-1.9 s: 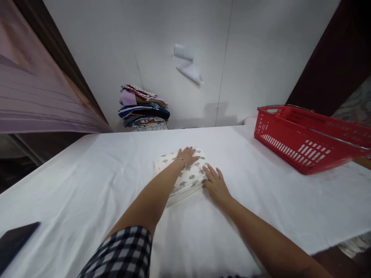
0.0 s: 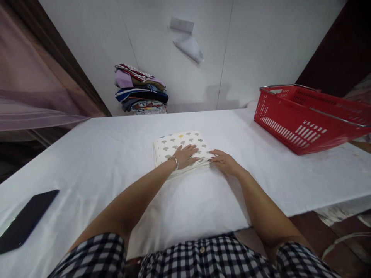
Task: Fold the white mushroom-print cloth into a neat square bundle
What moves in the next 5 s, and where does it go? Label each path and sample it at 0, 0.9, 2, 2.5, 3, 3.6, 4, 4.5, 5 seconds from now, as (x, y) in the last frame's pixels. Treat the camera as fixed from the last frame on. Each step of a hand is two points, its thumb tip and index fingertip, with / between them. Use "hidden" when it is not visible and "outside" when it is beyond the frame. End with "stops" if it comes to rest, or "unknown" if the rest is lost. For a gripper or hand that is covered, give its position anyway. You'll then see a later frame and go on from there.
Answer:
left hand: (198, 158)/(199, 150) (208, 163)/(208, 162) (211, 162)/(211, 164) (211, 163)/(212, 164) (204, 163)/(207, 162) (182, 162)/(181, 157) (173, 166)/(173, 159) (172, 167)/(173, 160) (171, 168)/(173, 160)
right hand: (214, 162)/(209, 163) (216, 157)/(212, 156) (215, 157)/(210, 155) (215, 160)/(209, 160) (212, 161)/(210, 160) (216, 161)/(213, 162) (215, 162)/(212, 159) (193, 164)/(194, 155) (184, 143)/(187, 136)

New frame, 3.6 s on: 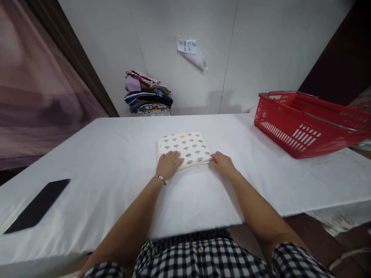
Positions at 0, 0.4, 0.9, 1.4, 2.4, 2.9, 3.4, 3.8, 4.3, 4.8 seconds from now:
left hand: (181, 159)/(181, 155) (173, 162)/(173, 156) (172, 163)/(173, 157) (171, 164)/(174, 158) (170, 165)/(173, 158) (169, 164)/(173, 158) (170, 163)/(173, 157) (171, 162)/(173, 156) (160, 158)/(159, 153) (159, 157)/(160, 154)
right hand: (214, 159)/(211, 160) (213, 160)/(210, 158) (192, 161)/(194, 153) (185, 142)/(188, 136) (157, 144)/(160, 140) (173, 139)/(176, 135) (174, 160)/(174, 152) (193, 149)/(193, 145) unknown

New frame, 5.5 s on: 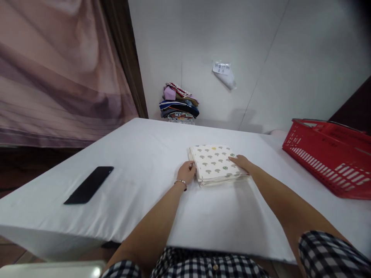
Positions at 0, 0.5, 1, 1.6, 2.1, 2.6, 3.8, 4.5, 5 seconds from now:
white mushroom-print cloth: (216, 164) (216, 163) (215, 162) (214, 159) (216, 157) (222, 155) stops
left hand: (194, 167)/(195, 162) (195, 168)/(197, 167) (194, 169)/(197, 168) (190, 164)/(192, 162) (197, 146)/(194, 148) (205, 153)/(202, 157) (206, 152)/(207, 159) (210, 160)/(206, 162) (210, 165)/(204, 163)

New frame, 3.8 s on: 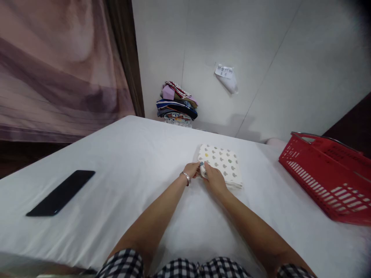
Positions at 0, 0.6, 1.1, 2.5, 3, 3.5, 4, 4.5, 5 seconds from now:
white mushroom-print cloth: (220, 164) (219, 164) (218, 166) (213, 170) (215, 169) (213, 168) (214, 167) stops
left hand: (199, 162)/(200, 169) (203, 171)/(199, 172) (203, 176)/(197, 173) (204, 182)/(201, 172) (202, 181)/(202, 175) stops

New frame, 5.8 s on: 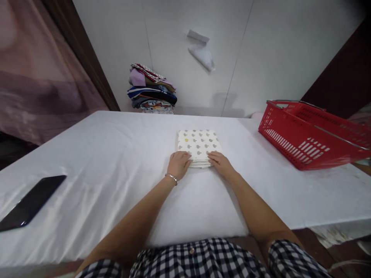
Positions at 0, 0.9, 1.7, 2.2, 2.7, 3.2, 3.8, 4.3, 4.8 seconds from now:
left hand: (191, 160)/(192, 157) (194, 159)/(194, 161) (193, 157)/(193, 159) (197, 160)/(198, 161) (198, 158)/(198, 160) (197, 161)/(199, 160) (198, 158)/(196, 159) (195, 159)/(197, 159) (197, 165)/(198, 161)

